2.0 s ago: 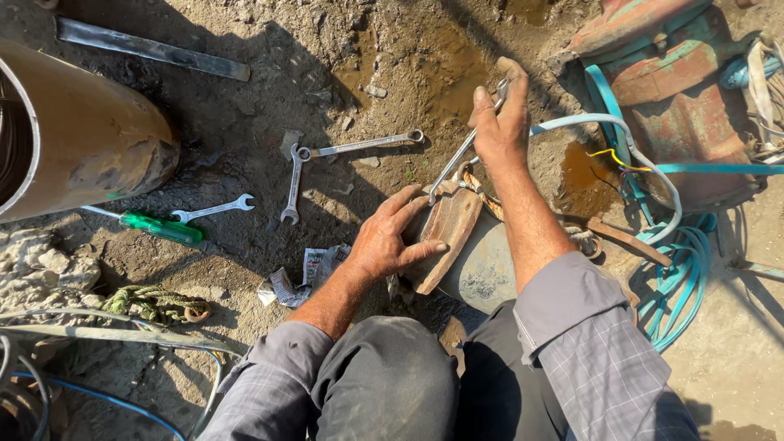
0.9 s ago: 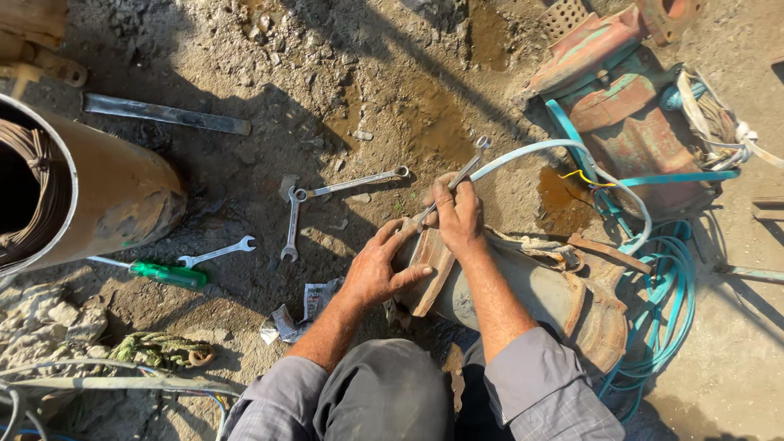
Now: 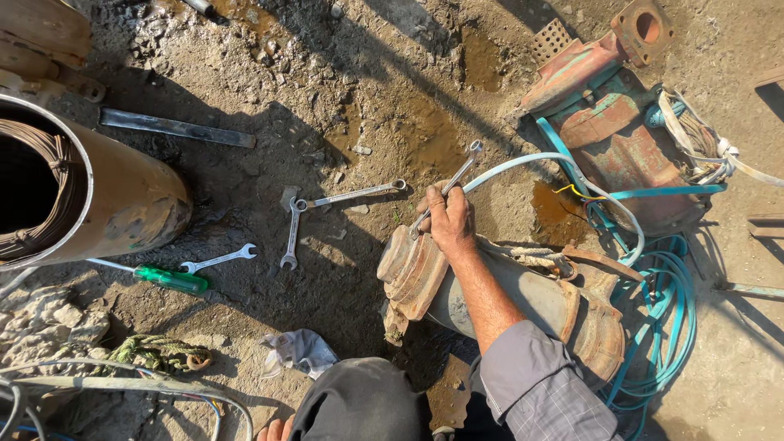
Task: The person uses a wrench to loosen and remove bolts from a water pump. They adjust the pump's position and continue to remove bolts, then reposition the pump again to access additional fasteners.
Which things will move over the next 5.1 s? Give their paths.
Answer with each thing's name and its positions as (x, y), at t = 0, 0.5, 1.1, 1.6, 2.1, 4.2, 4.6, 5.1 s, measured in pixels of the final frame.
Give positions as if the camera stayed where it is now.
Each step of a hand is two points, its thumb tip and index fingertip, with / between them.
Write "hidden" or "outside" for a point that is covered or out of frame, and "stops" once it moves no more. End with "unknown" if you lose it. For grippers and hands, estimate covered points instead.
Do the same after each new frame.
long offset ring wrench: (446, 190) (441, 190) (440, 196) (451, 186) (453, 181) (326, 252) stops
T-handle socket wrench: hidden hidden (253, 361) (294, 322) (287, 319) hidden (203, 238) (203, 238)
left hand: (301, 401)/(287, 383) (296, 412)/(283, 393) (261, 380)/(247, 360) (317, 312)/(323, 285) (305, 288)/(299, 283) unknown
right hand: (431, 188)/(431, 195) (425, 188)/(425, 194) (427, 193)/(426, 200) (434, 182)/(433, 188) (439, 180)/(437, 183) (394, 222)/(380, 220) (446, 220)/(448, 218) (456, 236)/(459, 231)

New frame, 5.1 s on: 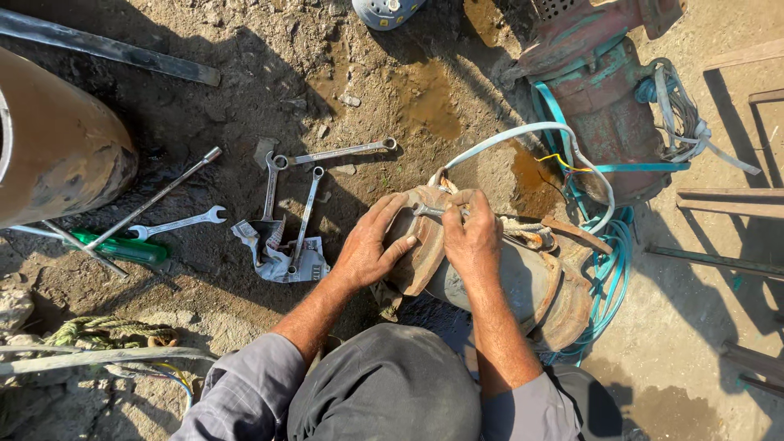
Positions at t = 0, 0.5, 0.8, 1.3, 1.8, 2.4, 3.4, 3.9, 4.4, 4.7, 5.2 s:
small open-end wrench: (441, 212) (437, 190) (425, 162) (450, 201) (435, 196) (444, 178) (440, 200) (441, 193) (437, 193) (438, 188) (443, 193)
rusty grey water pump: (488, 267) (480, 263) (481, 264) (479, 268) (475, 267) (476, 262) (479, 264) (473, 263) stops
left hand: (414, 242)/(402, 197) (423, 256)/(409, 205) (424, 258)/(404, 200) (425, 258)/(387, 183) (425, 259)/(397, 190) (424, 261)/(399, 190) (424, 264)/(405, 198) (423, 263)/(412, 204) (386, 244)/(365, 201) (226, 224)/(214, 206) (216, 225)/(210, 210)
right hand: (454, 206)/(457, 201) (446, 173)/(453, 167) (417, 174)/(425, 170) (445, 207)/(451, 195) (429, 192)/(440, 186) (438, 195)/(448, 192) (424, 197)/(431, 198) (445, 188)/(451, 187) (437, 186)/(441, 187) (436, 182)/(444, 183) (441, 179)/(444, 175)

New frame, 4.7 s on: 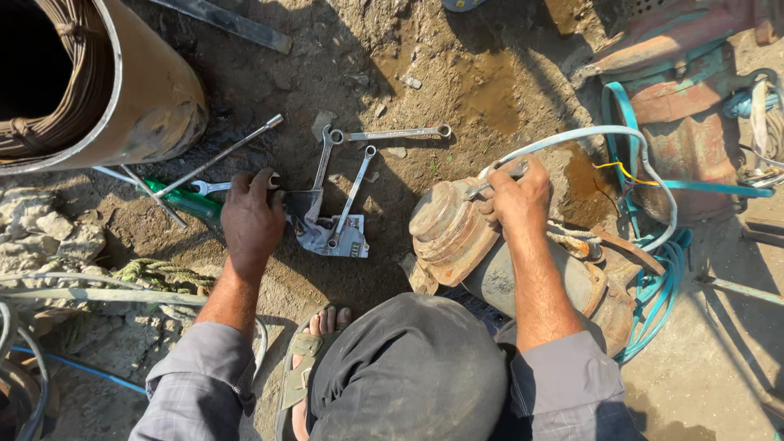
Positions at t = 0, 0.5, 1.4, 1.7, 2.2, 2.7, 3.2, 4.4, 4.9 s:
larger open-end wrench: (227, 186) (252, 183) (380, 197) (500, 181) (505, 191) (498, 186) (495, 186) (497, 169) (494, 166)
left hand: (282, 191)/(273, 172) (272, 191)/(269, 176) (389, 208)/(385, 192) (476, 227)/(463, 192) (471, 228)/(461, 197) (470, 228)/(459, 198) (473, 253)/(463, 191) (473, 249)/(460, 190) (477, 243)/(465, 186)
right hand: (494, 175)/(502, 177) (499, 173)/(504, 169) (495, 176)/(502, 175) (507, 124)/(518, 127) (512, 132)/(519, 143) (496, 136)/(506, 144) (492, 135)/(502, 141) (592, 151)/(618, 137) (595, 127)/(615, 126)

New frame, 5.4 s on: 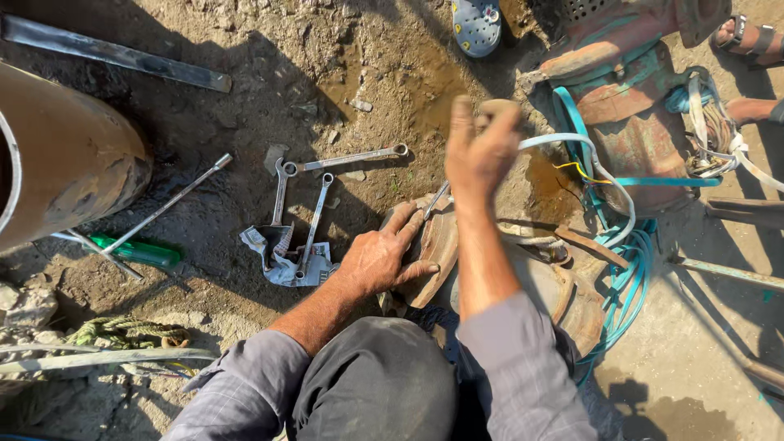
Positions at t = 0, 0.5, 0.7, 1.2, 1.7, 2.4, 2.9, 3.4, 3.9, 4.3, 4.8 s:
larger open-end wrench: (439, 196) (432, 193) (436, 183) (432, 197) (448, 199) (447, 215) (447, 219) (447, 222) (434, 209) (435, 209) (427, 209)
left hand: (434, 269)/(419, 210) (436, 271)/(420, 210) (436, 266)/(422, 202) (435, 272)/(412, 198) (433, 274)/(404, 196) (419, 270)/(411, 217) (389, 270)/(391, 222) (431, 271)/(409, 200) (432, 272)/(409, 198) (430, 276)/(417, 212) (428, 272)/(419, 208)
right hand: (474, 117)/(495, 125) (420, 111)/(449, 122) (421, 103)/(429, 124) (446, 101)/(445, 119) (484, 122)/(475, 134) (463, 181)/(472, 177) (424, 203)/(433, 198) (474, 183)/(474, 179) (442, 146)/(445, 146) (455, 157)/(457, 155) (445, 156)/(447, 151)

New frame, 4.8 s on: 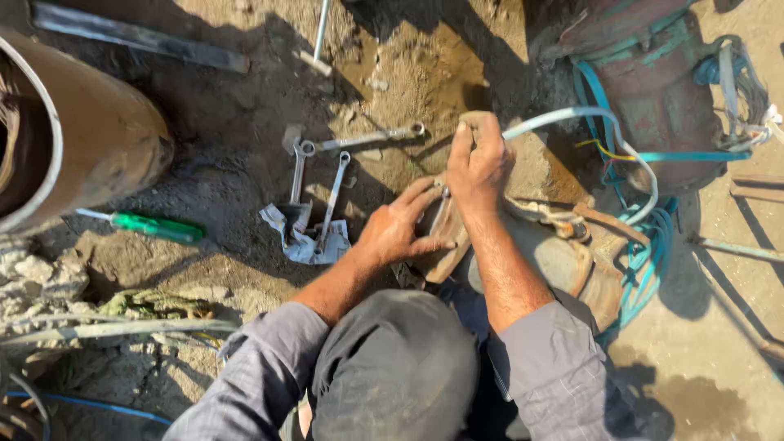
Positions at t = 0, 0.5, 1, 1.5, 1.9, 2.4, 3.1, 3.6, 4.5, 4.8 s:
larger open-end wrench: (450, 186) (451, 182) (453, 179) (455, 157) (458, 152) (445, 155) (452, 157) (453, 157) (453, 162) (436, 167)
rusty grey water pump: (517, 254) (517, 257) (515, 246) (521, 230) (525, 222) (527, 217) (533, 229) (534, 225) (524, 229) (525, 235)
left hand: (451, 250)/(440, 185) (445, 245)/(426, 176) (445, 209)/(426, 172) (449, 190)/(429, 163) (448, 188)/(427, 162) (446, 185)/(430, 160) (443, 186)/(431, 161) (443, 187)/(432, 162) (441, 197)/(428, 168) (439, 198)/(425, 169)
right hand: (469, 130)/(470, 126) (466, 129)/(469, 126) (465, 104)/(471, 110) (465, 83)/(472, 93) (461, 76)/(470, 88) (408, 101)/(425, 108) (447, 84)/(447, 89) (413, 73)/(422, 83) (420, 82)/(427, 90) (367, 119)/(376, 117)

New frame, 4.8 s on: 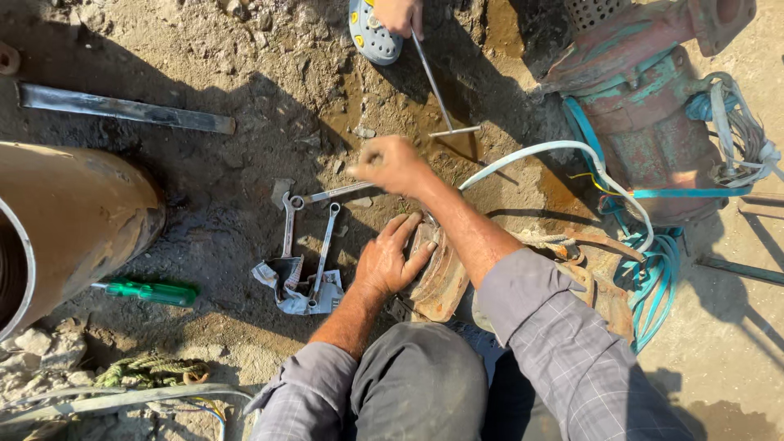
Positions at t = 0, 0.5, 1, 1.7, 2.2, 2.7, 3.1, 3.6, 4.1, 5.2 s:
larger open-end wrench: (425, 214) (427, 203) (450, 211) (411, 252) (393, 269) (432, 260) (447, 261) (449, 282) (469, 227) (443, 234)
left hand: (429, 247)/(415, 215) (430, 249)/(419, 215) (433, 247)/(417, 212) (406, 253)/(401, 211) (359, 230)/(386, 208) (370, 226)/(408, 223) (396, 243)/(418, 226) (445, 288)/(454, 240) (449, 282)/(421, 212) (445, 282)/(436, 220)
right hand: (353, 171)/(362, 167) (358, 166)/(368, 170) (466, 149)/(466, 158) (421, 262)/(425, 237) (415, 305)/(422, 275) (466, 268)/(450, 271) (473, 267)/(464, 253) (436, 295)/(437, 289) (479, 215)/(482, 216) (460, 231)/(469, 220)

